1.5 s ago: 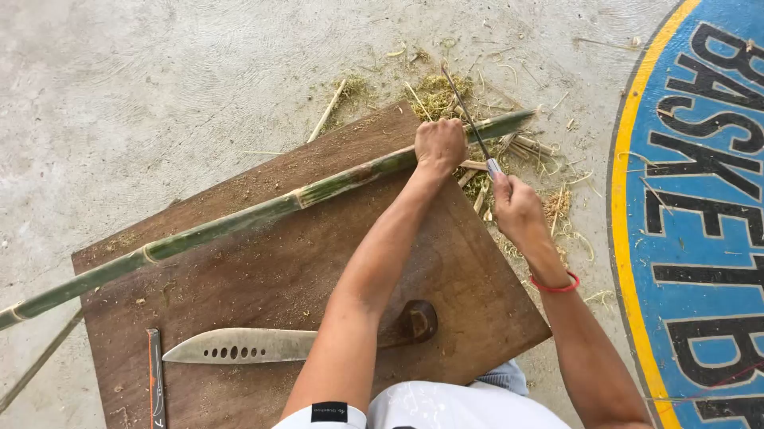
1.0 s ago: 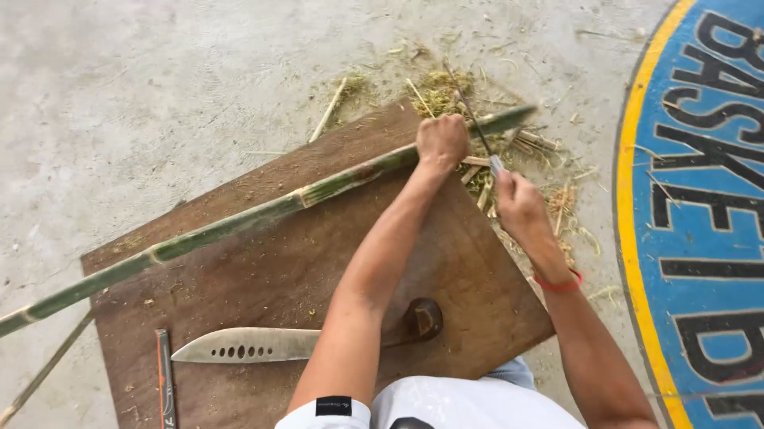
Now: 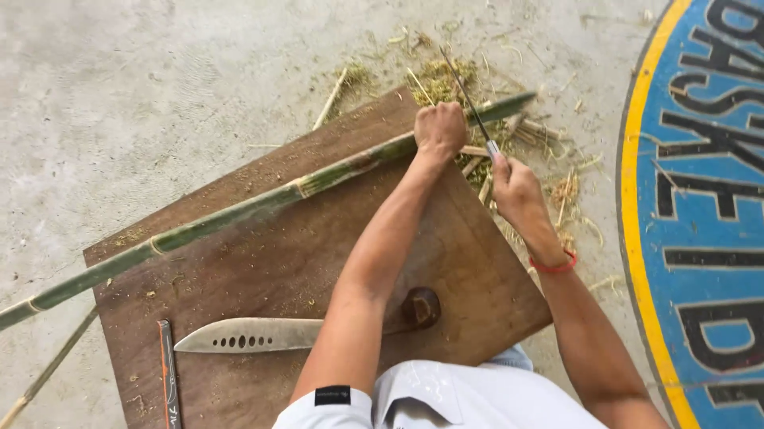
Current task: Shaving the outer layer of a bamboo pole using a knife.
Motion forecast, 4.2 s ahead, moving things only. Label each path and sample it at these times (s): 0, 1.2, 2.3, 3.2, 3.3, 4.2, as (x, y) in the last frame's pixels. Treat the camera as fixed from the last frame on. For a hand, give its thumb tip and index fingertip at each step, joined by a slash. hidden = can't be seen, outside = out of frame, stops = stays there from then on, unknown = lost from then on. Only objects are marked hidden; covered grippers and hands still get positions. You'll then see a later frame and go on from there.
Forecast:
thin hand saw with gray handle: (479, 120) (497, 156) (464, 107) (533, 215) stops
right hand: (499, 154)/(500, 175) (524, 199)/(523, 219) (479, 135)/(479, 151) (568, 268)/(561, 293) (581, 270)/(572, 296) (568, 265)/(556, 289)

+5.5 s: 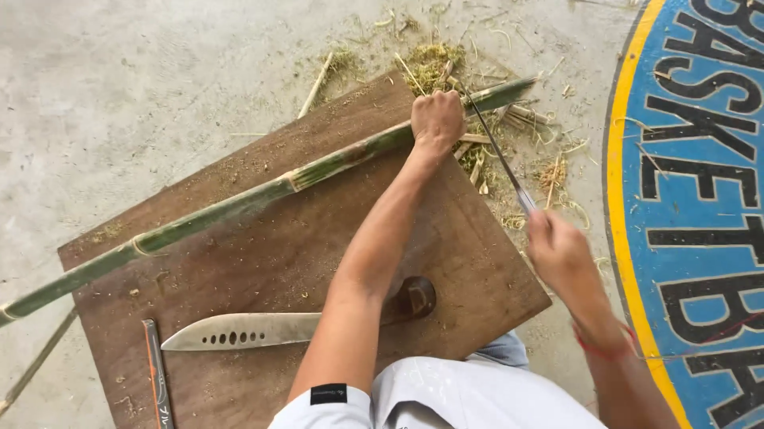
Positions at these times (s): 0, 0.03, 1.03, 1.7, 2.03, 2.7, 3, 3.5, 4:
thin hand saw with gray handle: (510, 173) (499, 153) (489, 136) (497, 150) (486, 127) (477, 98) (477, 102) (474, 90) (510, 163)
left hand: (440, 105)/(444, 119) (442, 105)/(445, 119) (446, 100)/(449, 110) (443, 97)/(446, 112) (451, 95)/(448, 111) (454, 101)/(450, 119) (458, 111)/(456, 116) stops
right hand: (535, 213)/(527, 234) (520, 190)/(514, 212) (513, 173)/(512, 194) (524, 195)/(523, 215) (507, 164)/(500, 184) (493, 139)/(490, 160) (494, 137)/(491, 158) (493, 140)/(487, 157) (536, 210)/(532, 231)

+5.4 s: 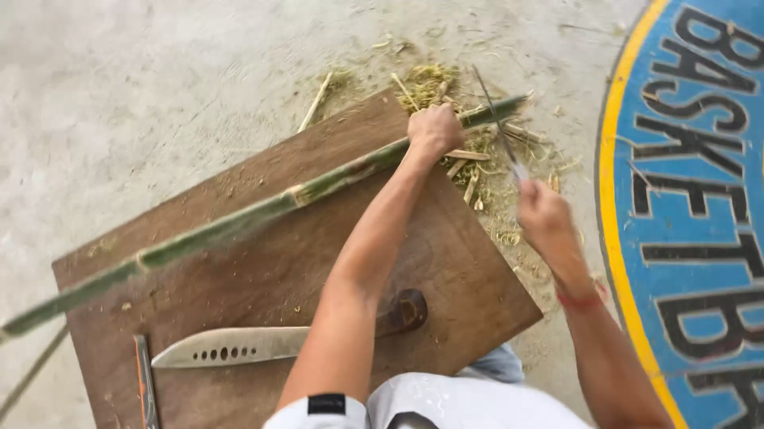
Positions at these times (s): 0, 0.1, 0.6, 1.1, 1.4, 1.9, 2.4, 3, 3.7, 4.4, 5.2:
thin hand saw with gray handle: (505, 141) (487, 146) (513, 190) (498, 179) (505, 199) (507, 188) (510, 197) (523, 221) (486, 136) (519, 212) (484, 131)
left hand: (452, 126)/(446, 119) (457, 139)/(448, 139) (459, 146)/(450, 143) (457, 144)/(449, 141) (456, 146)/(451, 145) (461, 144)/(452, 142) (461, 148)/(452, 147) (469, 149)/(454, 146) (464, 149)/(454, 145) stops
right hand: (524, 181)/(521, 203) (509, 183)/(506, 203) (541, 239)/(529, 262) (517, 223)/(509, 241) (531, 252)/(527, 271) (531, 237)/(525, 253) (533, 244)/(529, 262) (541, 257)/(534, 272) (502, 180)/(499, 198) (543, 262)/(541, 277) (500, 168)/(499, 186)

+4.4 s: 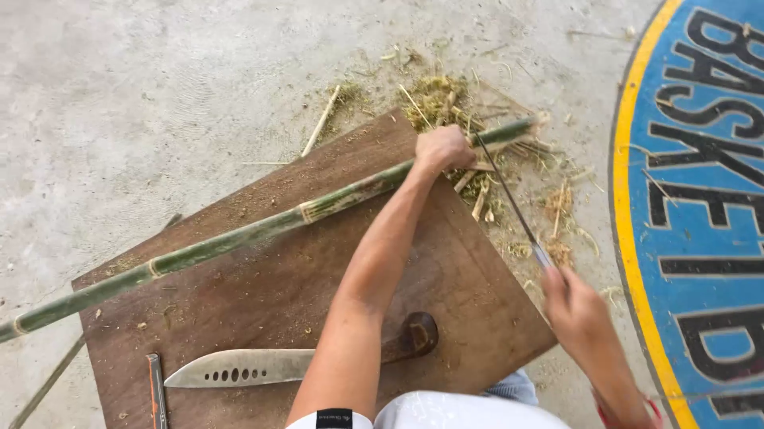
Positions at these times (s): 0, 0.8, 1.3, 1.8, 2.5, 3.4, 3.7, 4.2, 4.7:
thin hand saw with gray handle: (523, 222) (484, 141) (484, 141) (484, 142) (524, 218) (473, 133) (469, 125) (505, 192) (504, 191)
left hand: (463, 160)/(453, 159) (464, 155)/(455, 154) (466, 159)/(456, 156) (465, 157)/(454, 154) (463, 156)/(455, 155) (460, 152)/(450, 151) (444, 127)/(445, 142) stops
right hand: (549, 272)/(547, 287) (502, 178)/(502, 196) (502, 184)/(502, 200) (502, 173)/(504, 188) (550, 266)/(546, 287) (491, 159)/(490, 180) (490, 153)/(484, 173) (533, 236)/(530, 260) (533, 239)/(528, 262)

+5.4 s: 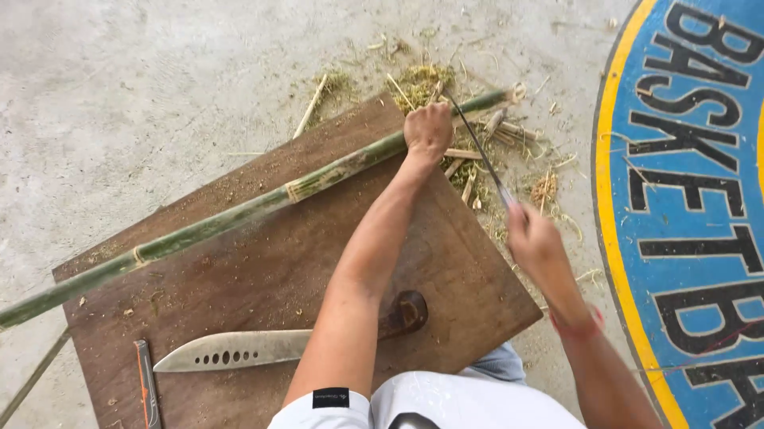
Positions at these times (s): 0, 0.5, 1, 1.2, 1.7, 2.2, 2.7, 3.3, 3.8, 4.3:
long green bamboo pole: (279, 195) (275, 189) (275, 185) (274, 181) (276, 185) (281, 189) (275, 188) (279, 183) (285, 187) (278, 189)
thin hand saw with gray handle: (488, 164) (485, 161) (494, 166) (463, 108) (463, 112) (475, 135) (500, 188) (498, 177) (501, 182) (505, 186)
left hand: (434, 112)/(433, 126) (438, 110)/(439, 125) (440, 107)/(436, 121) (438, 104)/(436, 119) (437, 110)/(439, 125) (439, 128)/(440, 130) (432, 118)/(437, 124) (436, 111)/(437, 123) (440, 117)/(442, 126) (436, 101)/(439, 106)
right hand: (513, 210)/(508, 229) (508, 202)/(501, 213) (519, 211)/(517, 231) (479, 143)/(476, 163) (479, 147)/(478, 168) (494, 167)/(496, 186) (527, 239)/(519, 261) (521, 220)/(516, 235) (519, 216)/(512, 228) (530, 227)/(524, 244)

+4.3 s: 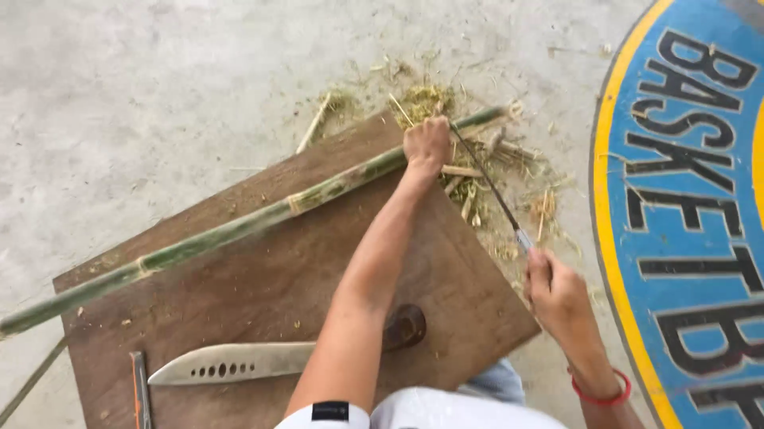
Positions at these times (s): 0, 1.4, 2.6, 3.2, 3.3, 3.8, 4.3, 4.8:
thin hand saw with gray handle: (504, 207) (485, 188) (465, 137) (468, 146) (480, 172) (477, 166) stops
left hand: (437, 126)/(439, 131) (439, 139)/(438, 152) (442, 144)/(441, 138) (444, 144)/(445, 123) (444, 144)/(444, 153) (444, 136)/(444, 139) (444, 142)/(444, 150) (443, 136)/(441, 150)
right hand: (529, 247)/(524, 264) (504, 228)/(506, 248) (476, 180)/(479, 197) (483, 171)/(485, 188) (498, 209)/(501, 225) (494, 194)/(496, 202) (500, 200)/(498, 220) (496, 195)/(492, 214)

